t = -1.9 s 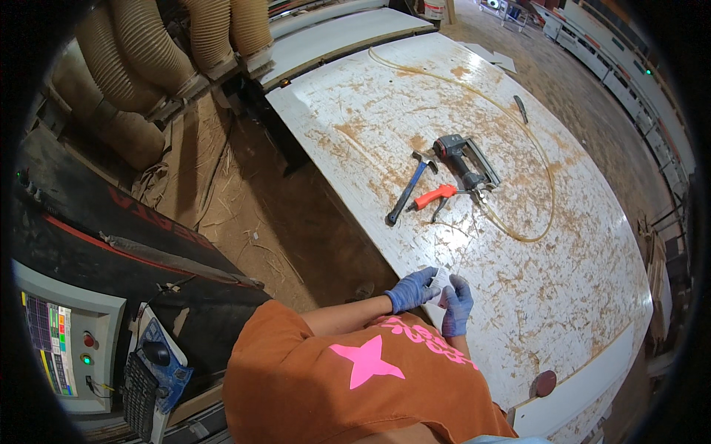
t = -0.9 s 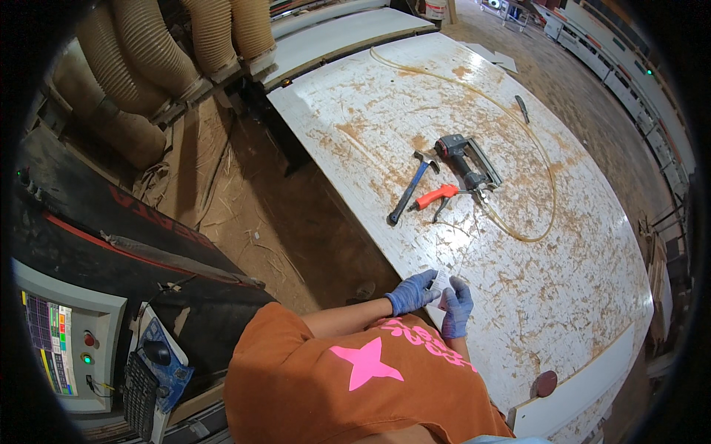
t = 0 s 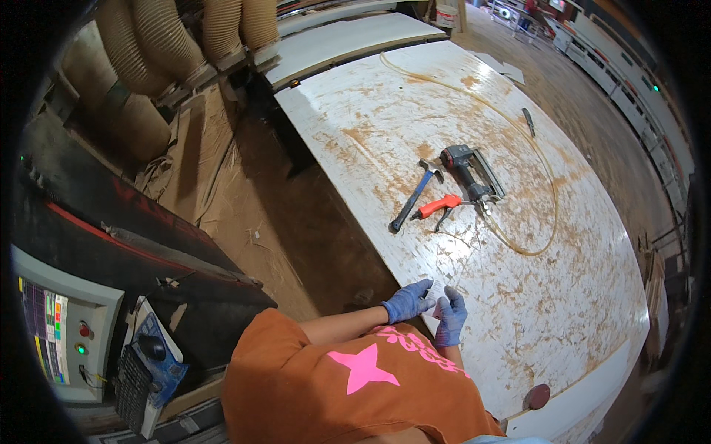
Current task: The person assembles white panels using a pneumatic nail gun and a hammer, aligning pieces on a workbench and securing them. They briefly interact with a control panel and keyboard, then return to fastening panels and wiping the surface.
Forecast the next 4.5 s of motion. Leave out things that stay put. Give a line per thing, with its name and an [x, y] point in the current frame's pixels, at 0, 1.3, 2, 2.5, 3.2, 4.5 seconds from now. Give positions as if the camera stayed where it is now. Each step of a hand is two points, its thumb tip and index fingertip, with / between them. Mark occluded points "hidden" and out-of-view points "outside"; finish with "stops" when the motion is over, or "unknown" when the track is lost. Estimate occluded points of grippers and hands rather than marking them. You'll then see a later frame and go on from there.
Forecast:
white printed paper labels: [437, 294] [360, 149] [369, 142] [368, 143] [366, 133] [367, 130]
yellow air hose: [524, 134] [524, 134] [524, 134] [524, 134] [524, 134] [420, 193]
left hand: [431, 303]/[436, 287] [299, 150]/[296, 139] [323, 79]/[320, 68] [326, 75]/[325, 65] [336, 77]/[334, 67] [348, 95]/[345, 96]
right hand: [441, 299]/[445, 288] [371, 156]/[374, 151] [380, 156]/[387, 155] [377, 159]/[384, 160] [373, 152]/[386, 151] [494, 115]/[485, 97]

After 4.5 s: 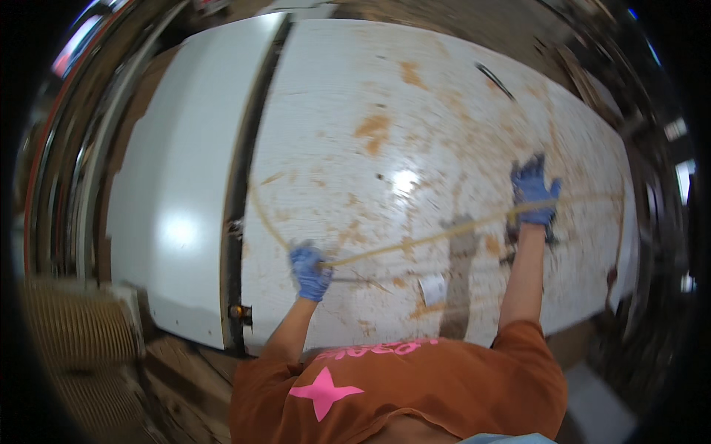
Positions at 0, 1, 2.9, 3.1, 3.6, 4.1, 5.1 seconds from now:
gray pneumatic nail gun: [518, 228] [527, 220] [222, 307] [214, 307] [217, 302] [220, 303] [286, 330]
yellow air hose: [444, 234] [449, 96] stops
left hand: [334, 259]/[326, 260] [361, 282]/[348, 272] unknown
right hand: [562, 180]/[546, 156] [521, 229]/[528, 206] [225, 308]/[227, 296] [216, 309]/[217, 298] [218, 305]/[220, 294] [223, 308]/[225, 291] [301, 323]/[299, 305]

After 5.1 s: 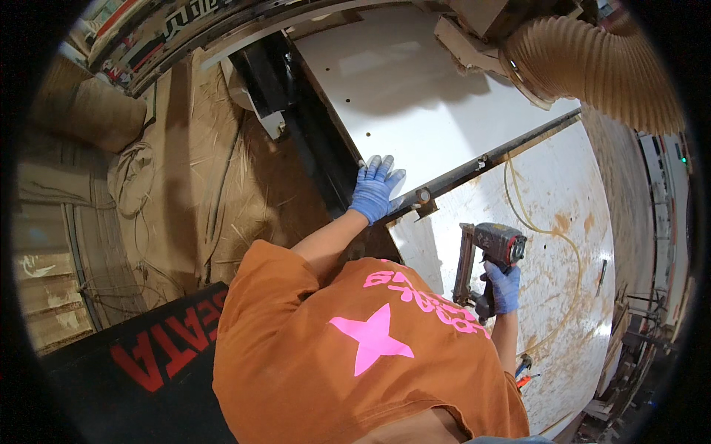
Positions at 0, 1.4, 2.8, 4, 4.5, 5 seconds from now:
gray pneumatic nail gun: [487, 258] [477, 248] [502, 296] [498, 288] stops
left hand: [399, 198]/[401, 172] [397, 199]/[400, 172] [422, 271]/[429, 247] stops
right hand: [487, 263]/[490, 253] [473, 252]/[475, 247] [498, 294]/[502, 287] [492, 287]/[495, 282] stops

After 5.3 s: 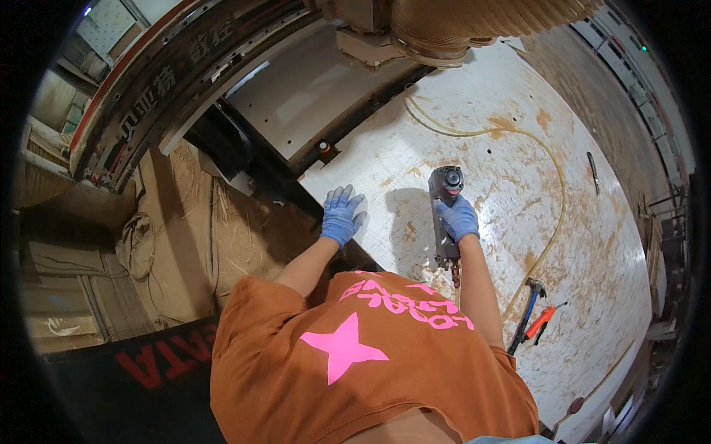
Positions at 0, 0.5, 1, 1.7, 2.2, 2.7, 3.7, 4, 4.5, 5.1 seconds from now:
gray pneumatic nail gun: [446, 205] [444, 205] [447, 205] [442, 203] [441, 202] [441, 203] [512, 240] [494, 245] [489, 250] [489, 249]
left hand: [362, 214]/[361, 196] [361, 213]/[360, 196] [363, 213]/[361, 196] [358, 212]/[358, 195] [357, 212]/[356, 195] [356, 213]/[355, 195] [377, 245]/[382, 231] stops
right hand: [434, 203]/[445, 201] [433, 201]/[444, 199] [436, 202]/[446, 200] [430, 202]/[440, 199] [429, 202]/[439, 198] [428, 202]/[438, 198] [504, 244]/[516, 239] [479, 247]/[498, 241] [467, 251]/[496, 241] [468, 251]/[496, 241]

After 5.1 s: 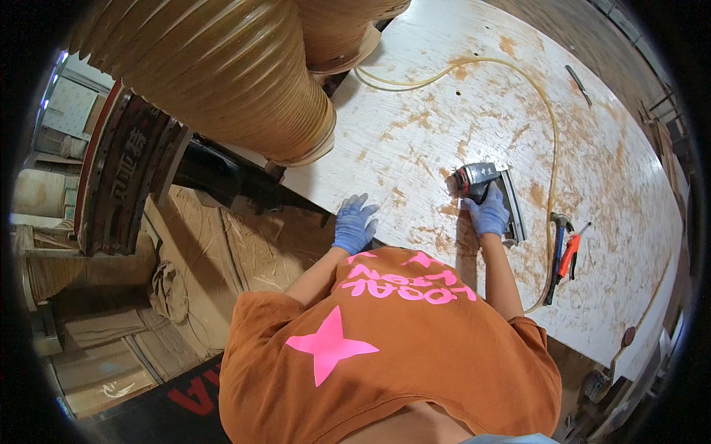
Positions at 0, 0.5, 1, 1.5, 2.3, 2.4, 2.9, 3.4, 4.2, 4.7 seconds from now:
left hand: [374, 222]/[375, 207] [374, 222]/[375, 207] [376, 222]/[377, 207] [368, 219]/[370, 206] [364, 219]/[365, 206] [364, 218]/[364, 205] [393, 225]/[399, 215] [500, 335]/[511, 332] [478, 442]/[476, 443] [523, 411]/[526, 405]
right hand: [468, 201]/[495, 183] [467, 200]/[493, 183] [466, 200]/[496, 184] [463, 198]/[489, 184] [459, 198]/[487, 184] [459, 198]/[485, 184] [460, 235]/[485, 224] [481, 365]/[485, 366] [432, 394]/[429, 394] [489, 409]/[485, 408]

